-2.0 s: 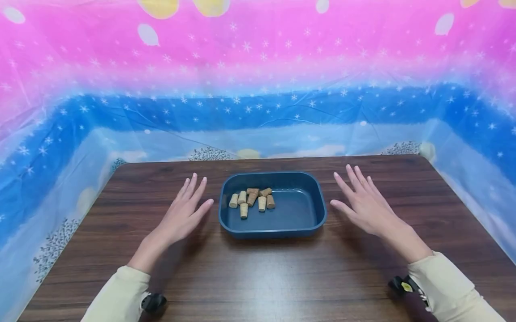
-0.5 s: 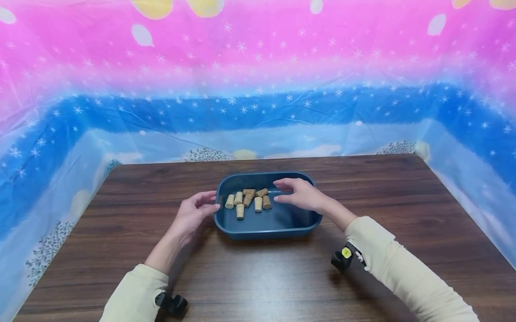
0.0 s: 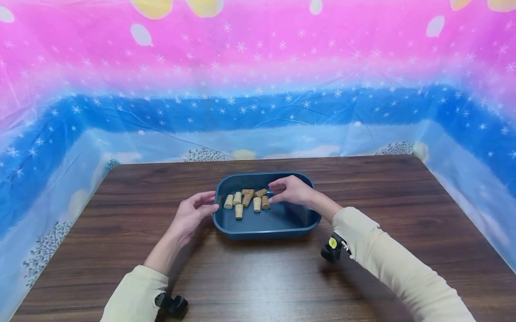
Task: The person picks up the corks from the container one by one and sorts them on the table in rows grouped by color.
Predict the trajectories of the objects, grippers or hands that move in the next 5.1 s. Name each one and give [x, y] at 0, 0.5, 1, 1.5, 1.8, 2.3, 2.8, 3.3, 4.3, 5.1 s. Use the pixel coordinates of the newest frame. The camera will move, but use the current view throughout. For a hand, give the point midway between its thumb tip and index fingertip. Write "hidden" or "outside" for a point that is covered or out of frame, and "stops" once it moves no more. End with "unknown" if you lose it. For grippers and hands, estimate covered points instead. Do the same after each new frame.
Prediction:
dark brown cork: [265, 203] [265, 202] [265, 203] [266, 199] [269, 193] [276, 184] [295, 178] [314, 174] [330, 187] [327, 189]
right hand: [264, 192] [260, 198] [260, 199] [261, 196] [264, 190] [272, 183] [289, 175] [308, 173] [323, 183] [321, 186]

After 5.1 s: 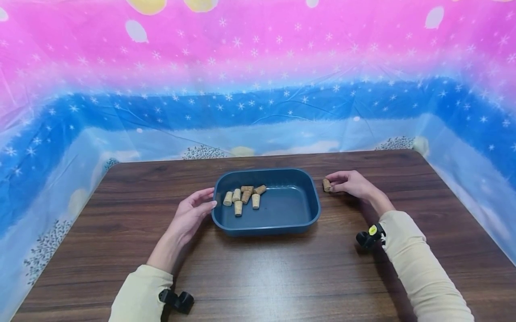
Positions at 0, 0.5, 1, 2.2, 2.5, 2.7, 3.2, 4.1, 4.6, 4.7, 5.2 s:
right hand: [320, 182] [320, 182] [319, 182] [321, 164] [307, 160] [297, 161] [272, 170] [258, 180] [254, 185] stops

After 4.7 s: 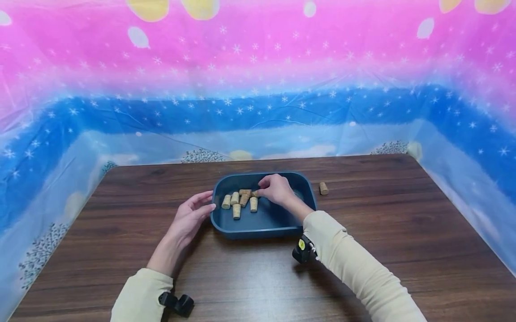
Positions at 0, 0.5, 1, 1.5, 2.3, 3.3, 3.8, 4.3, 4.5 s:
dark brown cork: [256, 193] [254, 194] [255, 193] [256, 192] [258, 188] [274, 175] [293, 170] [310, 167] [316, 168]
right hand: [252, 188] [249, 190] [251, 189] [251, 189] [253, 184] [270, 172] [287, 167] [304, 165] [310, 164]

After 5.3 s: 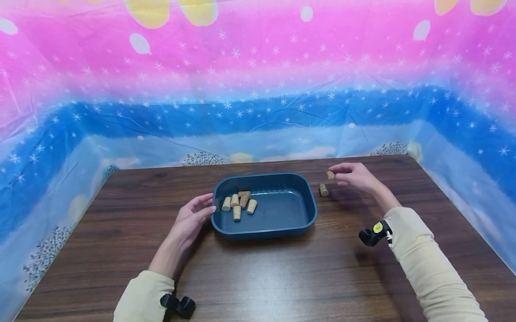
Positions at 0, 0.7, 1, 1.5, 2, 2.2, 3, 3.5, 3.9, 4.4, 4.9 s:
dark brown cork: [331, 176] [338, 187] stops
right hand: [325, 172] [330, 182] [330, 183] [329, 185] [329, 185] [329, 185] [330, 183] [330, 172] [318, 165] [292, 161] [266, 170]

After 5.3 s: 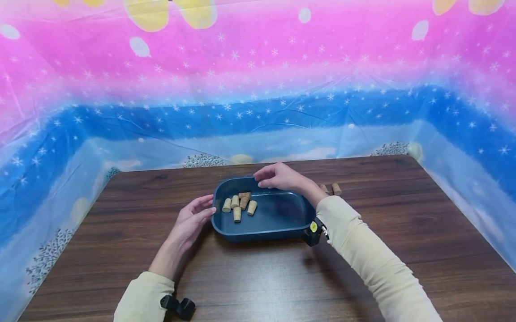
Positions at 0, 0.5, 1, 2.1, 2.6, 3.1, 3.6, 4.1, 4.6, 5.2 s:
dark brown cork: [244, 194] [244, 194] [244, 194] [247, 203] [248, 198] [252, 191] [268, 177] [289, 169] [314, 167] [334, 173]
right hand: [252, 180] [245, 187] [242, 191] [243, 200] [244, 196] [247, 189] [261, 176] [282, 168] [306, 167] [325, 172]

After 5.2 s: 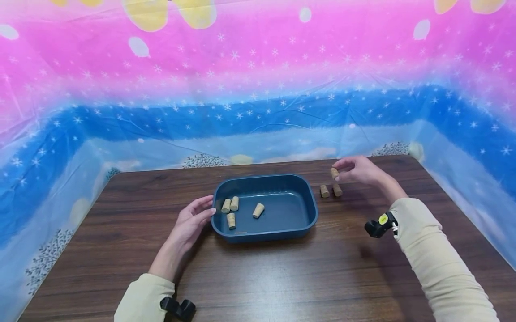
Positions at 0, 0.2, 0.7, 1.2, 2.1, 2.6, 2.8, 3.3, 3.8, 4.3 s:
dark brown cork: [335, 174] [340, 177] [350, 185] [353, 189] stops
right hand: [326, 172] [332, 175] [341, 182] [342, 186] [343, 186] [343, 185] [344, 183] [345, 172] [322, 161] [289, 170]

